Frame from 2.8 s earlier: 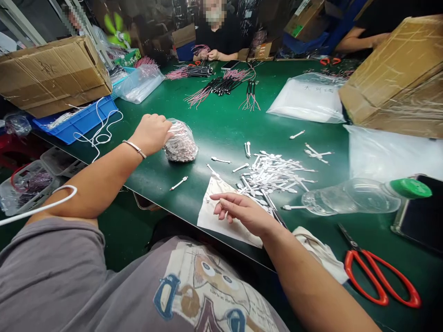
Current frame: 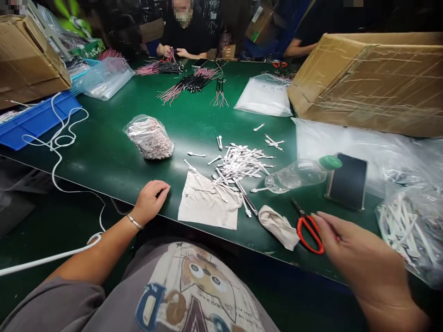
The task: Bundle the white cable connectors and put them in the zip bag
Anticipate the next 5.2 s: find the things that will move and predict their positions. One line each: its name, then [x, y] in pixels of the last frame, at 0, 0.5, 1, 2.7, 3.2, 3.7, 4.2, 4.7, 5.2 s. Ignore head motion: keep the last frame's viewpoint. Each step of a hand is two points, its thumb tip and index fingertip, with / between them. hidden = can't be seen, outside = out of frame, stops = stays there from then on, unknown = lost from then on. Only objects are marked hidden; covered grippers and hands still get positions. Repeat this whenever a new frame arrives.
crumpled white rag: [278, 227] [278, 227] [271, 222] hidden [391, 188] [315, 158] [188, 181] [205, 178] [241, 201]
clear plastic bottle with green cap: [300, 174] [300, 174] [300, 174] hidden [329, 182] [291, 178] [297, 177] stops
left hand: [167, 190]/[171, 188] [191, 192]/[184, 191] [188, 196]/[190, 191] [179, 191]/[181, 186] [176, 193]/[178, 189] [176, 193]/[178, 191] [176, 193]/[178, 191] [177, 193]/[178, 191] [174, 190]/[173, 189]
right hand: [320, 219]/[323, 213] [255, 218]/[254, 211] [283, 219]/[284, 217] unknown

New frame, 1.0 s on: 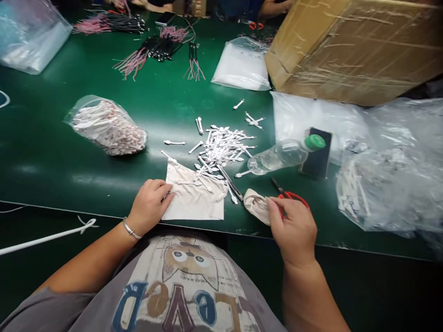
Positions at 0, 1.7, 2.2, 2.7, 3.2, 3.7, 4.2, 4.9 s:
crumpled white rag: [257, 205] hidden [371, 165] [306, 141] [171, 175] [189, 171] [228, 190] [239, 189]
clear plastic bottle with green cap: [284, 155] hidden [309, 161] [276, 162] [281, 159] stops
left hand: [173, 195]/[174, 189] [162, 192]/[162, 186] [158, 194]/[160, 189] [158, 194]/[161, 190] [158, 194]/[161, 190] [159, 193]/[160, 190] [156, 190]/[154, 189] [153, 185]/[154, 188]

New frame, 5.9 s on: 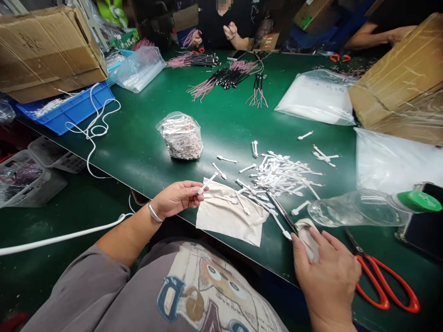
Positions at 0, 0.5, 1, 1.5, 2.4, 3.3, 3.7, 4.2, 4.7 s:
crumpled white rag: [307, 236] [308, 236] [312, 237] [313, 235] [316, 236] [319, 237] stops
single white cable connector: [207, 184] [176, 113] hidden hidden hidden hidden hidden hidden hidden
bundle of white cable connectors: hidden hidden hidden hidden [231, 159] [249, 152] [258, 149] [256, 145] [263, 136]
left hand: [199, 189]/[207, 189] [166, 119]/[169, 116] [189, 142]/[194, 137] [225, 173]/[228, 175] [223, 161]/[225, 160] [246, 165]/[244, 168] [258, 147]/[256, 148] [260, 150]/[247, 150] [259, 142]/[257, 137]
right hand: [293, 237]/[310, 224] [295, 237]/[311, 227] [302, 240]/[319, 233] [302, 240]/[308, 232] [302, 242]/[305, 232] stops

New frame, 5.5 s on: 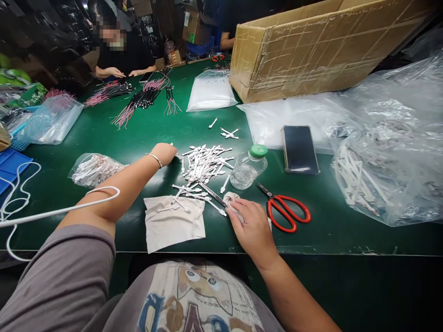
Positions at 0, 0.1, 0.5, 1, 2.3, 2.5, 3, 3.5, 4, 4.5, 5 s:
crumpled white rag: [232, 201] [232, 201] [232, 202] [236, 203] [245, 208] stops
bundle of white cable connectors: [173, 148] [174, 150] [173, 153] [160, 156] [157, 174] [171, 179] [169, 184] [170, 187] [155, 171] [160, 171] [162, 170]
left hand: [171, 154]/[171, 156] [169, 152]/[171, 151] [168, 153]/[168, 155] [162, 164]/[163, 164] [171, 177]/[167, 178] [179, 177]/[178, 179] [171, 180]/[178, 184] [175, 186]/[182, 184] [159, 170]/[165, 172] [162, 169]/[164, 166] [164, 169]/[168, 167]
right hand: [230, 211]/[230, 203] [230, 211]/[230, 203] [230, 210]/[230, 203] [237, 209]/[235, 201] [183, 177]/[183, 178] [179, 183]/[176, 183] [179, 179]/[179, 176] [176, 183]/[174, 178] [173, 186]/[171, 173] [176, 181]/[177, 179] [177, 181]/[178, 179]

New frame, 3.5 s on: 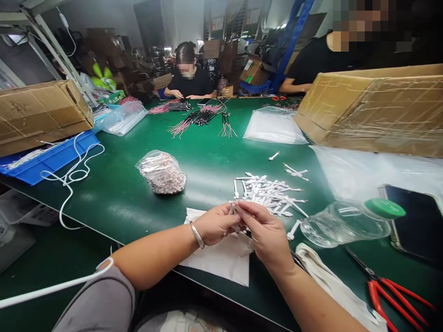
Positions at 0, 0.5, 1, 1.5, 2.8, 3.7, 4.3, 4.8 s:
bundle of white cable connectors: [233, 211] [216, 188] [213, 188] [216, 188] [227, 221] [233, 218] [227, 226] [229, 220]
left hand: [248, 214]/[250, 213] [223, 188]/[227, 192] [218, 187]/[220, 184] [220, 188]/[223, 187] [243, 218]/[247, 221] [220, 188]/[230, 196] [241, 217]/[245, 220] [221, 190]/[227, 194]
right hand: [241, 210]/[238, 202] [235, 211]/[234, 195] [237, 206]/[234, 204] [237, 207]/[234, 204] [220, 227]/[216, 233] [225, 218]/[221, 223] [219, 232]/[219, 249] [220, 225]/[217, 232]

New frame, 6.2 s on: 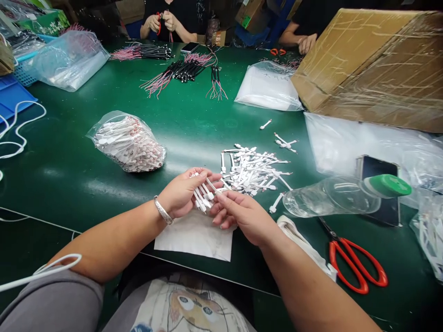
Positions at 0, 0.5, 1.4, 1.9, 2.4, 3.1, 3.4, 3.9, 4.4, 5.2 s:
left hand: [209, 174]/[209, 175] [208, 173]/[213, 170] [208, 172]/[216, 167] stops
right hand: [216, 195]/[213, 204] [220, 191]/[217, 202] [217, 194]/[217, 203] [212, 199]/[212, 206] [215, 198]/[213, 209] [215, 197]/[212, 209] [215, 197]/[214, 212] [210, 206]/[209, 211] [208, 206]/[209, 219] [200, 219]/[201, 229]

